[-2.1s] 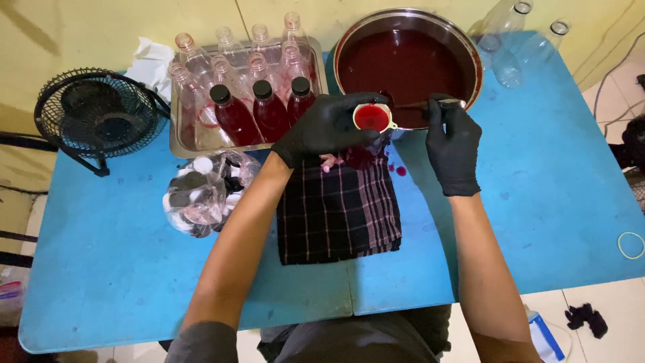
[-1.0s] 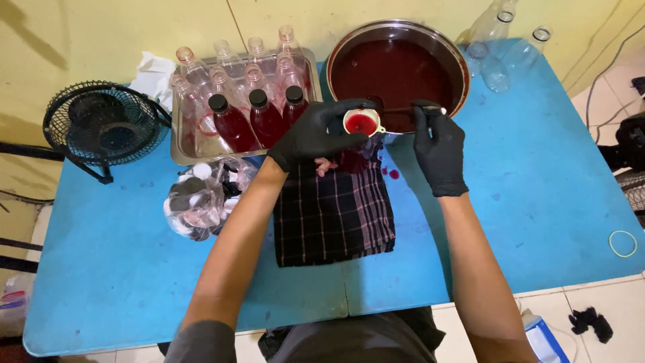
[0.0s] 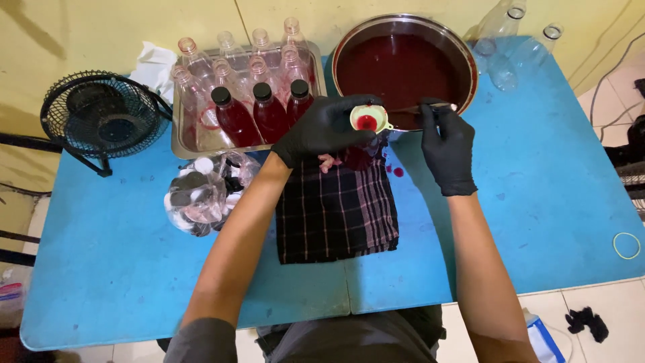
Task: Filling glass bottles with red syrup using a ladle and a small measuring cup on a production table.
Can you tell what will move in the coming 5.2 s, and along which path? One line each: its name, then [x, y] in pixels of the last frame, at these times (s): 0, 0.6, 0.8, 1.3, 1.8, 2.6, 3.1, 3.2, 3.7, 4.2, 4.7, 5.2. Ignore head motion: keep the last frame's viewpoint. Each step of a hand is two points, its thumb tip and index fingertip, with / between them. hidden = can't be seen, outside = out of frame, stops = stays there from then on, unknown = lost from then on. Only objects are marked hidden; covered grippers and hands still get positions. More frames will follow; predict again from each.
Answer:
steel ladle: [409, 109] [409, 107] [419, 104] [439, 97] [441, 94] [464, 83] [453, 92] [452, 93] [441, 120] [480, 91] [423, 97] [422, 106]
left hand: [374, 138]/[378, 100] [372, 138]/[378, 98] [373, 138]/[377, 97] [376, 142]/[376, 66] [376, 137]/[376, 68] [373, 136]/[374, 71] [374, 136]/[373, 67] [374, 136]/[374, 68] [374, 139]/[371, 60] [374, 138]/[375, 72] stops
right hand: [423, 100]/[424, 113] [425, 100]/[423, 114] [440, 97]/[438, 111] [486, 90]/[472, 93] [488, 89]/[474, 89] [530, 69]/[516, 76] [520, 79]/[502, 83] [519, 82]/[500, 84] [498, 132]/[481, 127] [536, 106]/[508, 113] [450, 92]/[443, 100] [445, 98]/[439, 104]

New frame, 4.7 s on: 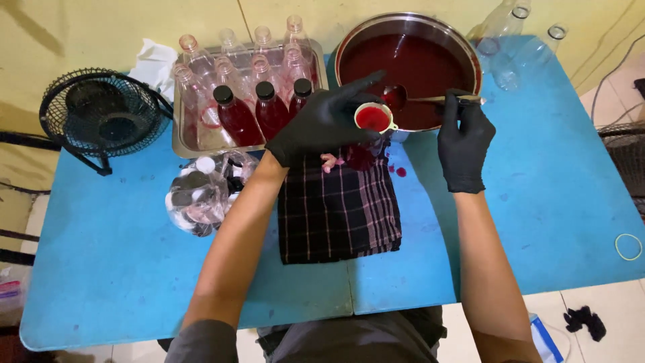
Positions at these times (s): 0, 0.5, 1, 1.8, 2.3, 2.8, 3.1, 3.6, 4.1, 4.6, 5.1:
steel ladle: [427, 99] [426, 107] [425, 106] [425, 106] [431, 100] [435, 144] [433, 145] [426, 156] [424, 168] stops
small pale green funnel: [373, 118] [372, 119] [372, 119] [373, 119] [372, 113] [372, 113] [371, 110] [371, 108] [373, 103] [378, 120] [410, 128]
left hand: [378, 139]/[383, 73] [377, 138]/[382, 72] [377, 139]/[381, 73] [378, 138]/[382, 74] [378, 133]/[380, 67] [376, 133]/[376, 68] [379, 134]/[379, 64] [378, 129]/[379, 62] [382, 127]/[381, 56] [385, 141]/[390, 75] [382, 165]/[354, 86]
right hand: [454, 94]/[447, 101] [449, 100]/[442, 106] [449, 97]/[445, 107] [449, 101]/[445, 104] [454, 102]/[450, 105] [459, 162]/[455, 158] [452, 168]/[448, 158] [427, 191]/[421, 178] [411, 223]/[413, 193] [412, 149]/[408, 124] [415, 150]/[412, 137]

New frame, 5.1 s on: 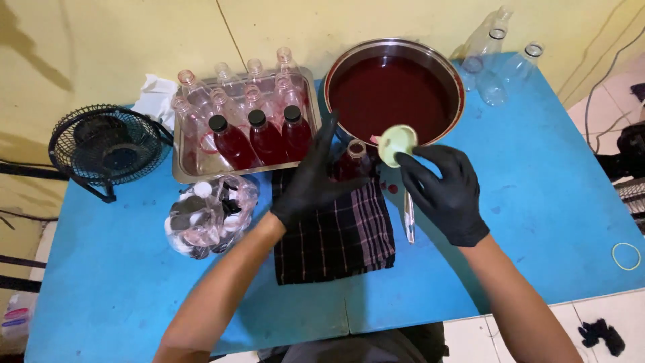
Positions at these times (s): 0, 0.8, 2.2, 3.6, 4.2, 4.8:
small pale green funnel: [397, 145] [383, 164] [277, 70] stops
clear bottle of red syrup: [352, 166] [349, 164] [166, 130] [195, 146] [183, 140] [327, 188]
left hand: [371, 182]/[340, 110] [376, 175]/[354, 133] [187, 138]/[157, 117] [217, 160]/[187, 137] [210, 151]/[171, 127] [342, 204]/[333, 163]
right hand: [402, 167]/[398, 155] [385, 178]/[391, 178] [284, 87]/[282, 67] [230, 218]/[229, 208] [347, 184]/[335, 151] [355, 188]/[342, 162]

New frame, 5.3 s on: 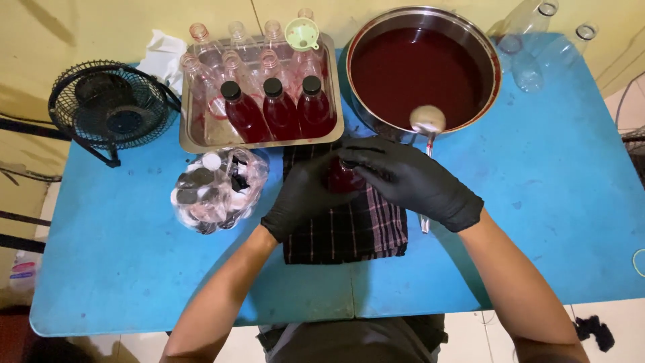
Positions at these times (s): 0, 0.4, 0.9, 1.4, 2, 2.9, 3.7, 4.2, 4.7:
clear bottle of red syrup: [343, 175] [344, 175] [346, 179] [346, 179] [343, 187] [343, 193] [352, 193] stops
pink-stained tissue wad: [335, 162] [335, 162] [335, 162] [342, 172] [351, 184] [357, 187] [362, 170] [363, 180] [365, 198]
left hand: [364, 196]/[353, 151] [364, 194]/[352, 150] [328, 171]/[328, 136] [334, 161]/[350, 143] [358, 192]/[355, 166] [356, 173]/[361, 153] [354, 188]/[361, 161] [344, 187]/[365, 172] [352, 188]/[367, 169]
right hand: [355, 171]/[341, 155] [344, 171]/[334, 142] [353, 173]/[359, 130] [404, 149]/[398, 135] [356, 192]/[360, 177] [356, 194]/[358, 186] [361, 171]/[358, 158] [366, 185]/[364, 170] [361, 210]/[363, 196]

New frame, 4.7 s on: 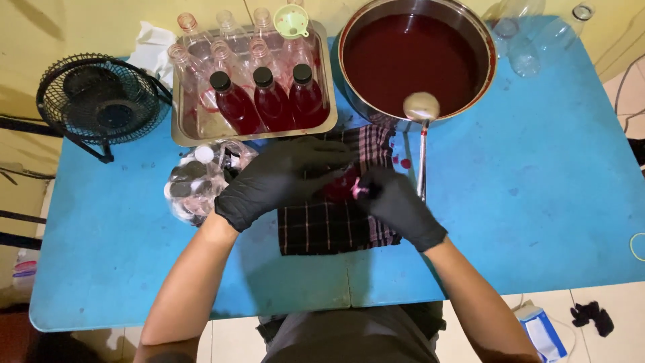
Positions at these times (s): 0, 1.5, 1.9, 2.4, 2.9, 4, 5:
clear bottle of red syrup: [342, 183] [336, 190] [331, 185] [175, 86] [202, 108] hidden [197, 108]
black bottle cap: hidden hidden hidden [122, 42] [185, 84] hidden [182, 85]
pink-stained tissue wad: [359, 189] [344, 129] [335, 145] [325, 164] stops
empty clear bottle: [296, 52] [296, 52] [296, 52] [296, 52] [296, 52] [299, 55] [309, 30]
left hand: [342, 177]/[357, 158] [341, 186]/[357, 166] [340, 179]/[351, 150] [147, 57]/[119, 11] [186, 88]/[180, 68] [295, 52]/[307, 6] [322, 28]/outside
right hand: [354, 201]/[356, 187] [341, 141]/[338, 118] [346, 156]/[331, 141] [354, 176]/[342, 161] [352, 185]/[341, 173] [351, 189]/[342, 177] [361, 173]/[352, 155]

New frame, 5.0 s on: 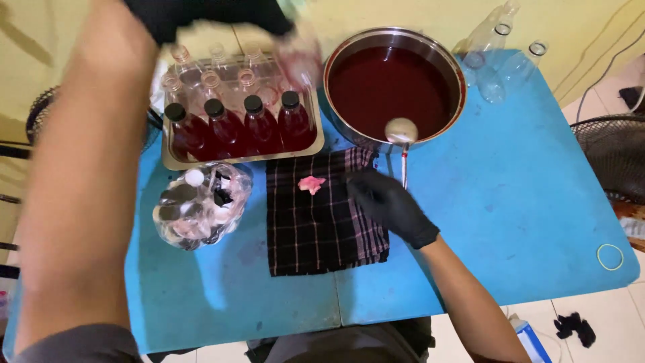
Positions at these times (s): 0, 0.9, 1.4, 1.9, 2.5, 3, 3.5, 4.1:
empty clear bottle: [299, 61] [361, 165] [360, 164] [362, 165] [362, 167] [362, 166] [359, 166] [356, 165]
left hand: [311, 59]/[329, 26] [371, 170]/[373, 80] [378, 141]/[372, 103] [379, 137]/[374, 104] [376, 157]/[387, 86] [388, 154]/[395, 90] [391, 150]/[392, 86] [387, 152]/[394, 96]
right hand: [350, 192]/[341, 175] [336, 167]/[361, 146] [345, 167]/[371, 140] [341, 165]/[368, 141] [340, 168]/[370, 142] [338, 168]/[368, 145] [336, 168]/[367, 143] [421, 197]/[407, 191]

